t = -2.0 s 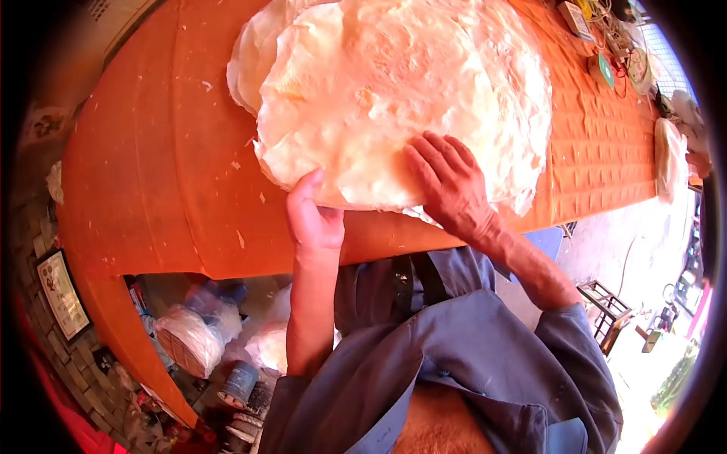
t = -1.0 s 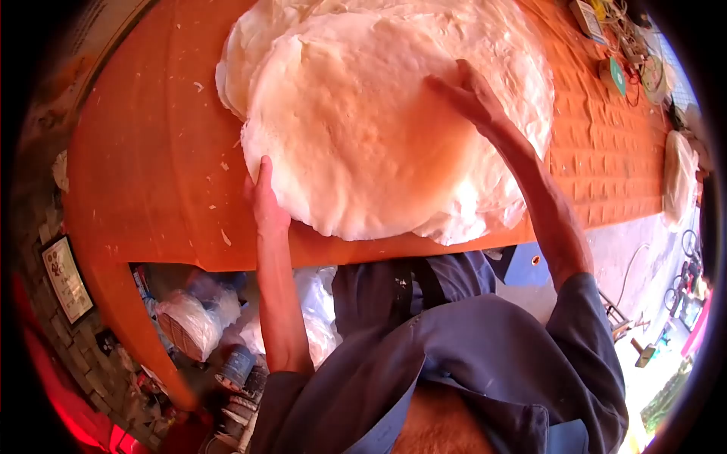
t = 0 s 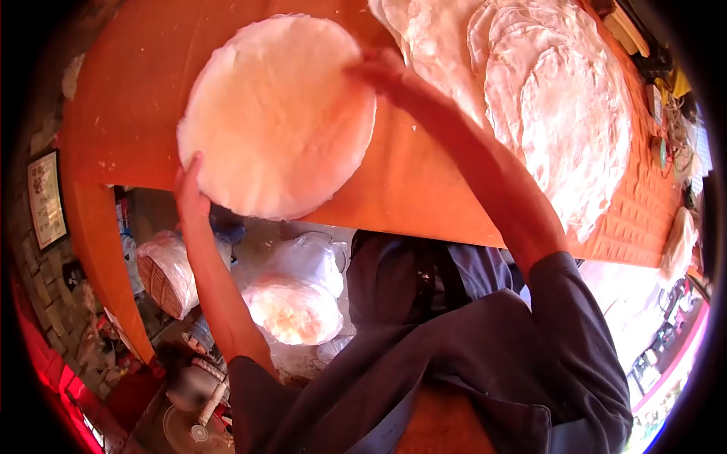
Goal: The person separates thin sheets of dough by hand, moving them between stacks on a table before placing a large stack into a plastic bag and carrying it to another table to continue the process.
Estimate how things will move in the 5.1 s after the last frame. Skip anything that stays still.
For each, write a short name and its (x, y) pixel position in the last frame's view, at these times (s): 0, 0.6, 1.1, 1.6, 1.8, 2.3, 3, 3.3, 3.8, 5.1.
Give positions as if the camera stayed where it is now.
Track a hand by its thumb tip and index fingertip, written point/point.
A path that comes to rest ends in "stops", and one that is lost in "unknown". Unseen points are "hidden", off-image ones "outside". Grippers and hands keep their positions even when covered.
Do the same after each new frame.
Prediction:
bunch of thin round dough sheets: (565, 125) (565, 125) (596, 100) (563, 121) (559, 121) (559, 130) (663, 175) (552, 114) (543, 120) (547, 113)
left hand: (200, 158)/(198, 151) (221, 154)/(204, 148) (540, 170)/(531, 159) (553, 155)/(553, 152) (542, 150)/(536, 138) (551, 165)/(541, 141) (511, 144)/(500, 137) (495, 137)/(502, 131) (514, 145)/(523, 147) (507, 145)/(495, 135)
right hand: (345, 77)/(346, 77) (546, 186)/(562, 159) (642, 183)/(642, 182) (572, 187)/(573, 180) (578, 172)/(576, 168) (577, 178)/(582, 155) unknown

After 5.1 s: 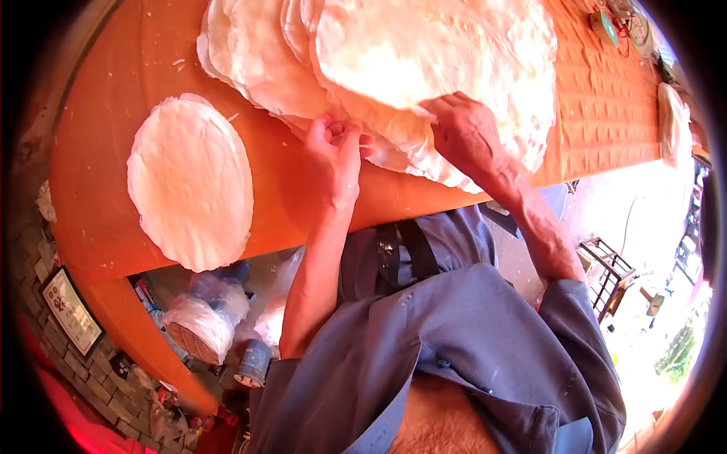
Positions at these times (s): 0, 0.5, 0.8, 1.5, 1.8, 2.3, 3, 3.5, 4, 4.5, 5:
bunch of thin round dough sheets: (432, 48) (430, 60) (434, 57) (494, 52) (586, 51) (438, 37) (556, 29) (423, 14) (418, 28) (506, 3) (505, 6)
left hand: (357, 120)/(345, 115) (368, 113)/(372, 109) (389, 107)/(386, 96) (387, 113)/(394, 103) (357, 118)/(360, 109) (325, 146)/(336, 150) (349, 116)/(350, 104) (357, 89)/(350, 82) (362, 74)/(375, 79) (374, 67)/(384, 64) (392, 45)/(398, 44)
right hand: (442, 120)/(430, 109) (412, 135)/(415, 98) (423, 128)/(421, 103) (530, 47)/(525, 43) unknown

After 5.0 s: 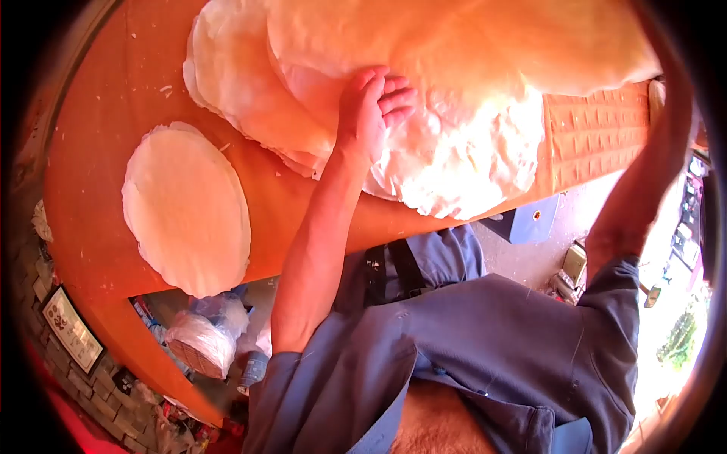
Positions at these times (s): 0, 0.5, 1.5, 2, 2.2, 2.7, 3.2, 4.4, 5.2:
bunch of thin round dough sheets: (500, 34) (463, 39) (395, 57) (422, 44) (545, 65) (389, 111) (384, 144) (323, 226) (202, 212)
left hand: (381, 74)/(387, 71) (383, 76)/(389, 71) (336, 123)/(346, 123) (401, 167)/(398, 164) (342, 144)/(341, 132) (292, 189)/(314, 161) (315, 199)/(327, 174) (207, 216)/(223, 184) (162, 250)/(155, 239)

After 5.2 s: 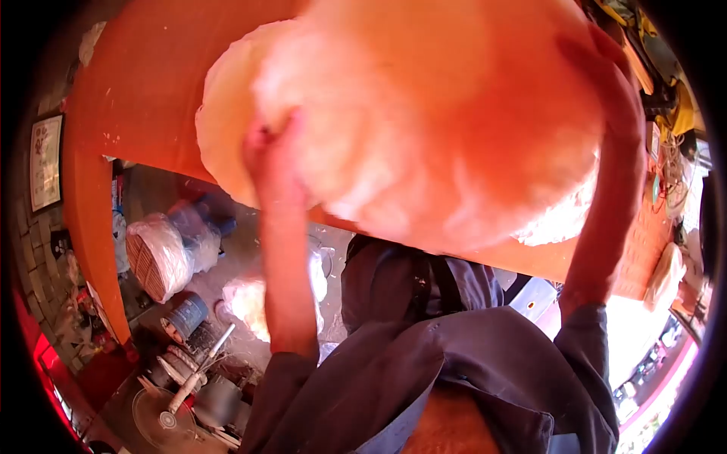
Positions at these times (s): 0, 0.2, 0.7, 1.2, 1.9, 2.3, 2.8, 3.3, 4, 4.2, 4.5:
bunch of thin round dough sheets: (429, 113) (298, 108) stops
bunch of thin round dough sheets: hidden (537, 98) (537, 98) (537, 98) (558, 130) (571, 139) (619, 163) (559, 144) (566, 107) (564, 110) (565, 117)
left hand: (300, 111)/(288, 97) (198, 144)/(197, 132) (212, 165)/(211, 158) (196, 174)/(189, 171) (528, 154)/(530, 145) (546, 160)/(546, 152) (488, 157)/(493, 154) (503, 154)/(509, 150) (523, 137)/(519, 135) (527, 136)/(522, 136) (545, 143)/(544, 144)
right hand: (555, 50)/(542, 37) (378, 28)/(377, 16) (356, 76)/(372, 70) (514, 163)/(531, 137) (549, 205)/(554, 195) (568, 198)/(577, 175) (669, 169)/(666, 166) (529, 204)/(537, 182) (577, 152)/(576, 151) (575, 158)/(570, 150) (570, 160)/(571, 147)

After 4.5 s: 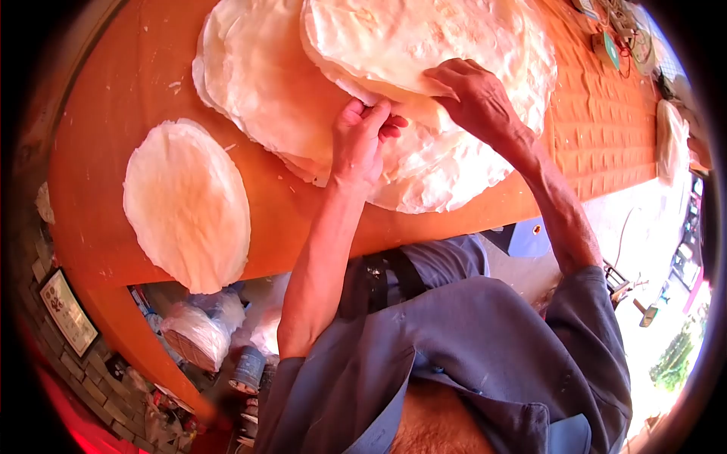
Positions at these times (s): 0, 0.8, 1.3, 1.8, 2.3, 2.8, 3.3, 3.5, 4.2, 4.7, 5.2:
bunch of thin round dough sheets: (420, 40) (465, 44) (604, 44) (421, 74) (409, 88) (490, 20) (351, 35) (346, 53) outside (388, 60) (388, 76)
left hand: (385, 100)/(389, 100) (396, 143)/(400, 140) (354, 154)/(355, 146) (327, 175)/(361, 161) (342, 178)/(357, 168) (280, 169)/(291, 159) (289, 148)/(294, 149) (283, 144)/(294, 150) (288, 169)/(296, 157) (314, 155)/(307, 148) (314, 147)/(306, 142)
right hand: (440, 92)/(432, 76) (526, 38)/(524, 31) unknown

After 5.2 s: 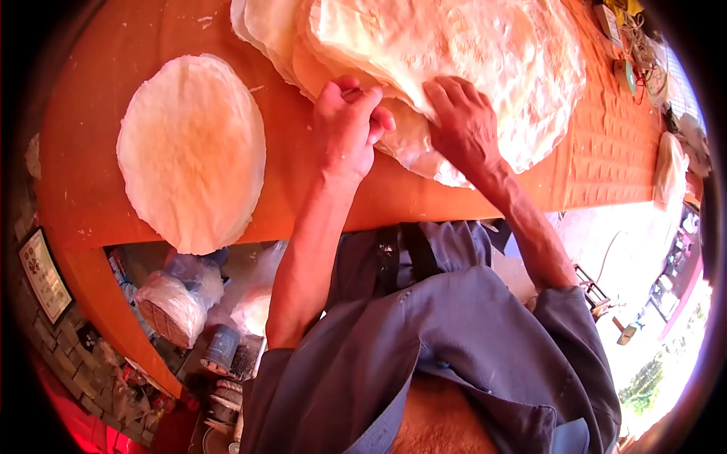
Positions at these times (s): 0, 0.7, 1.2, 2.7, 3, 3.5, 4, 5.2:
bunch of thin round dough sheets: (437, 51) (430, 42) (414, 45) (474, 87) (469, 52) (483, 54) (479, 70) (399, 88)
left hand: (374, 90)/(363, 86) (338, 118)/(331, 112) (339, 118)/(341, 117) (427, 154)/(433, 151) (388, 129)/(410, 128) (385, 136)/(395, 119) (425, 163)/(413, 131) (309, 126)/(294, 118)
right hand: (430, 113)/(432, 90) (451, 96)/(446, 94) (413, 108)/(414, 108) (486, 184)/(492, 148) (521, 105)/(519, 102) (507, 127)/(501, 121) (371, 119)/(406, 100) (483, 53)/(481, 56)

